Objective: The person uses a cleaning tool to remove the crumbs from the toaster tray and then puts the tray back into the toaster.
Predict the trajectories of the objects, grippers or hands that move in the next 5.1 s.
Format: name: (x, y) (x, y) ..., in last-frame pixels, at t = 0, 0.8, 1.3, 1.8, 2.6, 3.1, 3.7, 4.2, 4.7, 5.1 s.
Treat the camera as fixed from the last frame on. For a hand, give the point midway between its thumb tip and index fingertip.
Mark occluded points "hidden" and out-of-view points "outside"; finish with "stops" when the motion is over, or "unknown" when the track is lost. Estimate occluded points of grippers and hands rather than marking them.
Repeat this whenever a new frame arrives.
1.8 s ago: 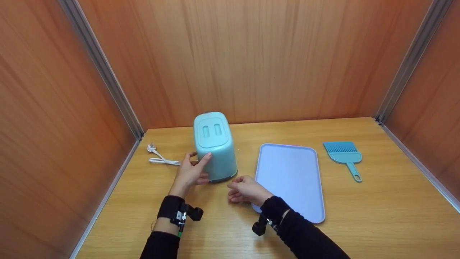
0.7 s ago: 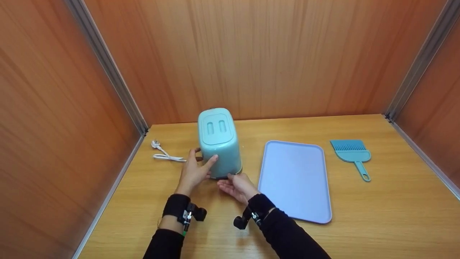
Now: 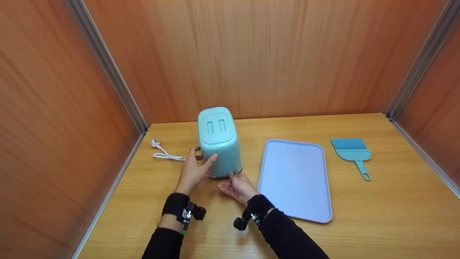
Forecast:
right hand: (226, 176) (227, 176) (227, 176) (227, 177) (226, 175) (225, 176) (226, 179) (225, 183) (227, 186) (228, 188)

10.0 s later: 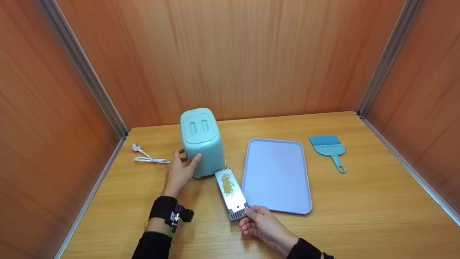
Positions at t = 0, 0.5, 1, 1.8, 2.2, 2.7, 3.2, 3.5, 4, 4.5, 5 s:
metal toaster crumb tray: (232, 194) (239, 186) (248, 176) (260, 160) (260, 159) (254, 160) (253, 160) (254, 162) (255, 160) (248, 161) (245, 163)
left hand: (187, 152) (188, 151) (201, 150) (238, 168) (247, 171) (249, 171) (247, 171) (245, 171) (241, 170) (233, 167) (228, 167)
right hand: (240, 212) (246, 204) (254, 195) (262, 179) (261, 177) (254, 179) (252, 180) (249, 182) (246, 185) (270, 177) (310, 158)

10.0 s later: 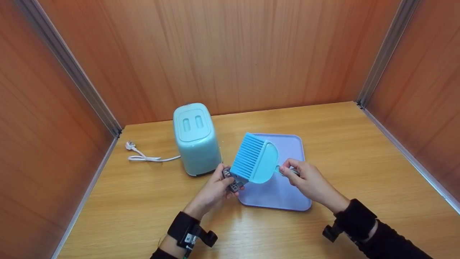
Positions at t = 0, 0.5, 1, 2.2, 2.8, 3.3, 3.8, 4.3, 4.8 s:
metal toaster crumb tray: (236, 181) (235, 181) (237, 175) (234, 174) (237, 172) (245, 170) (249, 166) stops
small turquoise hand brush: (259, 160) (257, 162) (263, 162) (262, 161) (266, 165) (278, 163) (287, 158) (284, 149) (283, 151)
right hand: (277, 174) (274, 174) (279, 172) (281, 172) (283, 175) (294, 173) (304, 168) (301, 163) (299, 164)

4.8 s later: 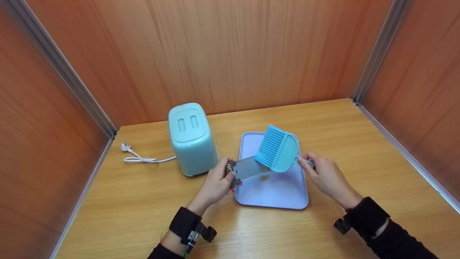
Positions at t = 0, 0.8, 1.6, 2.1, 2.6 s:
small turquoise hand brush: (280, 150) (290, 154) (283, 150) (284, 155) (291, 158)
right hand: (296, 163) (305, 166) (300, 165) (300, 168) (307, 169)

